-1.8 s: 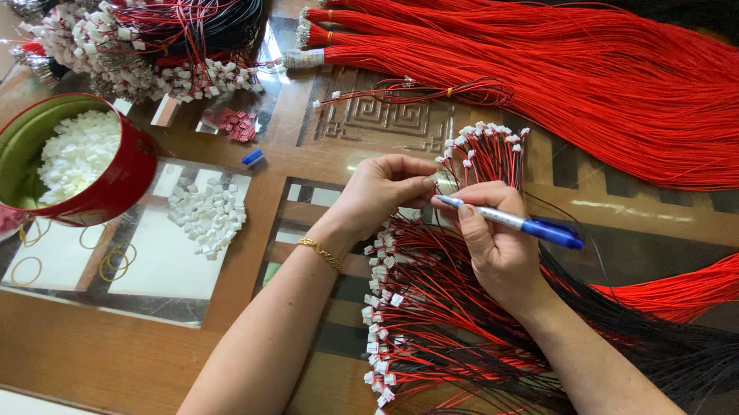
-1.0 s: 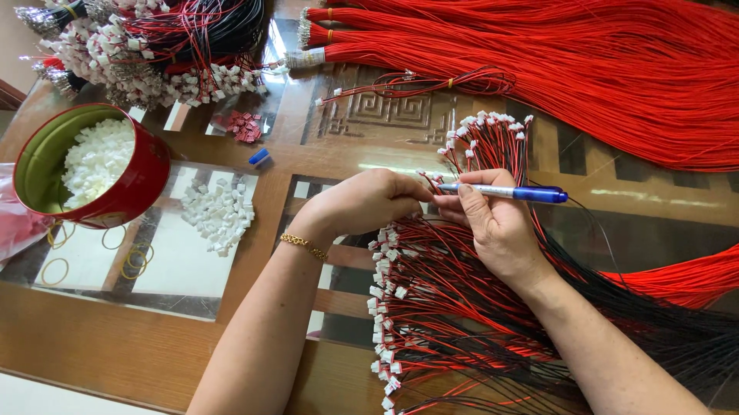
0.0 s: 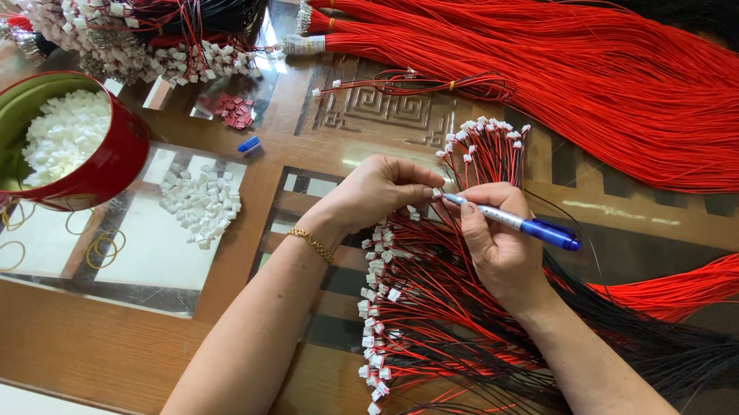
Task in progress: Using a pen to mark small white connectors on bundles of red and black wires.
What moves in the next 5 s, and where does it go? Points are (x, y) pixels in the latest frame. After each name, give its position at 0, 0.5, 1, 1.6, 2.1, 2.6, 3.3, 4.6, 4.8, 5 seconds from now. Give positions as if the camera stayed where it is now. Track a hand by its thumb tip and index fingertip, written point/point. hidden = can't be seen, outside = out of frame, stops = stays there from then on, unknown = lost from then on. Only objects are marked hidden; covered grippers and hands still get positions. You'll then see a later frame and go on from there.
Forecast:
blue and white marker pen: (509, 220) (509, 220) (509, 219) (528, 220) (507, 208) (511, 202) (507, 210) (498, 219) stops
left hand: (430, 195)/(438, 183) (432, 197)/(438, 186) (433, 198)/(439, 187) (430, 195)/(436, 184) (424, 196)/(432, 191) (419, 210)/(415, 210) (428, 204)/(437, 194) (420, 203)/(431, 190) stops
right hand: (467, 203)/(469, 199) (468, 205)/(470, 203) (465, 202)/(467, 201) (486, 197)/(486, 197) (464, 199)/(461, 197) (476, 192)/(473, 188) (469, 198)/(467, 193) (453, 206)/(456, 203) stops

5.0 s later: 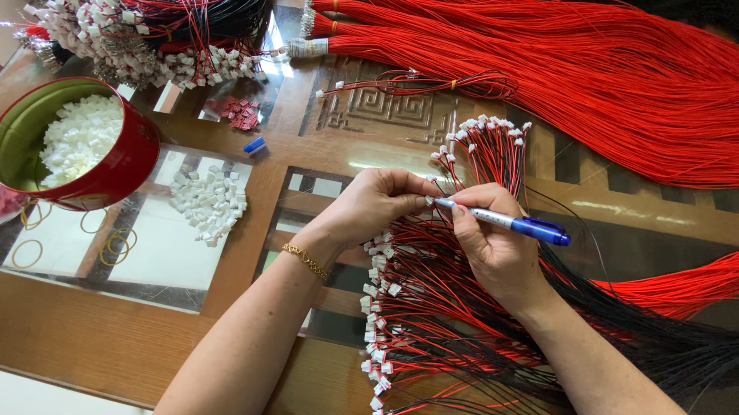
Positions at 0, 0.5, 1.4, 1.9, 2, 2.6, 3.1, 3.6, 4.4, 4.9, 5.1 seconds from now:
blue and white marker pen: (500, 220) (502, 224) (534, 186) (559, 181) (558, 180) (563, 181) (556, 195) (544, 200) (526, 209) stops
red-black wire with white connector: hidden hidden hidden hidden hidden (455, 216) (458, 196) (441, 188) (449, 180) stops
left hand: (423, 205)/(434, 192) (419, 192)/(423, 178) (423, 208)/(421, 205) (414, 262)/(422, 258) (431, 228)/(420, 236) (448, 229)/(445, 214) (452, 200)/(464, 188) (438, 186)/(447, 161) (443, 178)/(448, 165) stops
right hand: (453, 208)/(455, 206) (456, 208)/(453, 204) (503, 174)/(501, 170) (531, 166)/(527, 163) (534, 165)/(530, 160) (526, 165)/(521, 159) (517, 180)/(509, 171) (503, 183)/(495, 179) (492, 198)/(488, 192) (484, 199)/(484, 192) (485, 199)/(485, 192)

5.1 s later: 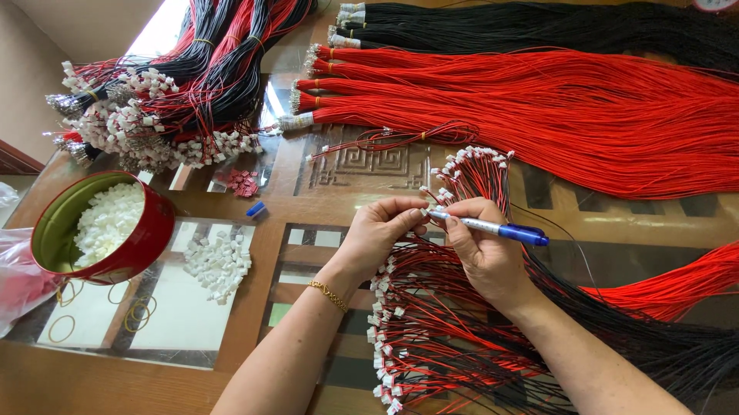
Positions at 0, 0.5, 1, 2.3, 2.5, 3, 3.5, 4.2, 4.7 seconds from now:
left hand: (418, 210)/(422, 200) (415, 205)/(418, 197) (409, 207)/(410, 190) (413, 215)/(415, 201) (413, 216)/(414, 203) (412, 216)/(414, 204) (427, 231)/(425, 210) (413, 218)/(420, 208) (412, 214)/(411, 191)
right hand: (452, 222)/(452, 216) (459, 218)/(455, 215) (449, 215)/(445, 210) (444, 222)/(445, 219) (444, 222)/(444, 218) (450, 220)/(450, 218) (457, 207)/(454, 202) (449, 219)/(449, 216) (444, 222)/(444, 219)

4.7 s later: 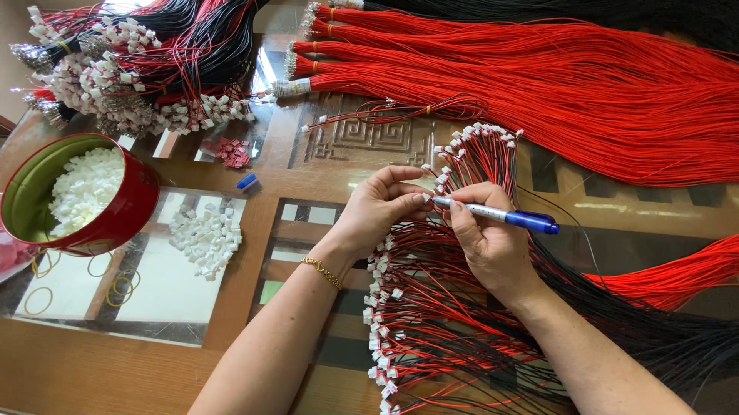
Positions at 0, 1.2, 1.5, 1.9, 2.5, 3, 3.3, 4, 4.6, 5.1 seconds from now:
blue and white marker pen: (494, 214) (495, 220) (490, 203) (498, 201) (515, 216) (492, 216) (487, 219) (486, 218) (489, 206) (495, 203)
left hand: (420, 195)/(419, 171) (422, 195)/(420, 172) (400, 201)/(413, 191) (399, 229)/(409, 222) (418, 204)/(416, 185) (418, 200)/(412, 158) (419, 201)/(411, 158) (419, 202)/(411, 160) (399, 178)/(401, 161) (402, 209)/(402, 205)
right hand: (455, 206)/(455, 202) (448, 210)/(447, 207) (451, 197)/(448, 194) (462, 193)/(461, 188) (474, 200)/(471, 197) (452, 210)/(453, 202) (447, 210)/(448, 204) (450, 207)/(451, 204) (454, 199)/(450, 197) (455, 195)/(452, 191)

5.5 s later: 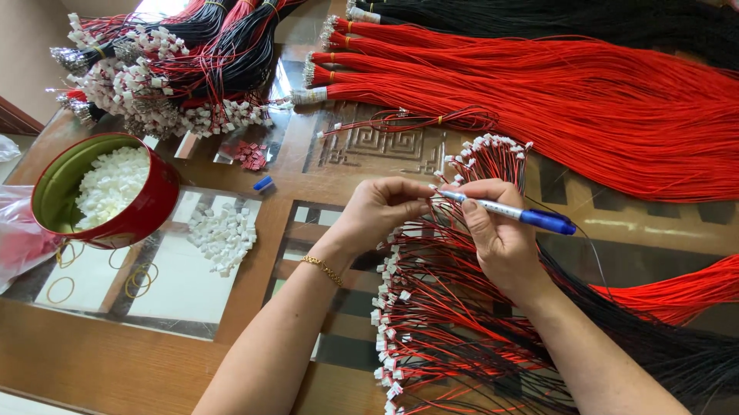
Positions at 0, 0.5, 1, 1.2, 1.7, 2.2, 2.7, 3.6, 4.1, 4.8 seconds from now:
blue and white marker pen: (506, 211) (497, 220) (493, 217) (493, 217) (491, 216) (510, 221) (477, 219) (489, 232) stops
red-black wire with white connector: (431, 202) (427, 189) (430, 190) (431, 191) (430, 190) (428, 187) hidden hidden hidden hidden
left hand: (430, 213)/(433, 194) (427, 195)/(425, 178) (427, 196)/(425, 180) (430, 198)/(428, 181) (429, 197)/(427, 181) (425, 191)/(422, 177) (407, 186)/(403, 183) (414, 198)/(423, 183) (419, 201)/(426, 186) (422, 203)/(428, 187)
right hand: (466, 200)/(463, 194) (458, 204)/(459, 197) (456, 204)/(459, 199) (456, 201)/(458, 197) (455, 203)/(456, 197) (467, 203)/(467, 198) (430, 219)/(441, 209) (446, 217)/(451, 211) stops

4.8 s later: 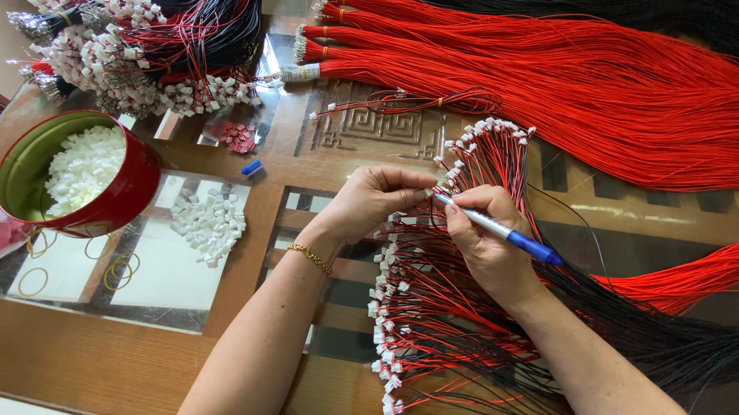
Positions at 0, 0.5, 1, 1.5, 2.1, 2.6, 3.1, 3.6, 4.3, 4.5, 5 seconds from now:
blue and white marker pen: (497, 228) (495, 227) (495, 227) (484, 230) (484, 213) (484, 216) (501, 209) (502, 213) stops
red-black wire with white connector: hidden hidden hidden hidden (404, 190) (408, 190) (424, 187) (428, 184) stops
left hand: (421, 196)/(428, 179) (423, 197)/(428, 180) (421, 196)/(428, 180) (412, 180)/(412, 165) (400, 197)/(396, 187) (404, 197)/(402, 187) (427, 195)/(425, 177) (427, 189)/(429, 175) (432, 193)/(432, 178) stops
right hand: (449, 208)/(457, 205) (449, 209)/(455, 206) (449, 208)/(455, 206) (427, 220)/(436, 206) (437, 210)/(443, 202) (441, 211)/(444, 202) (453, 200)/(457, 192) stops

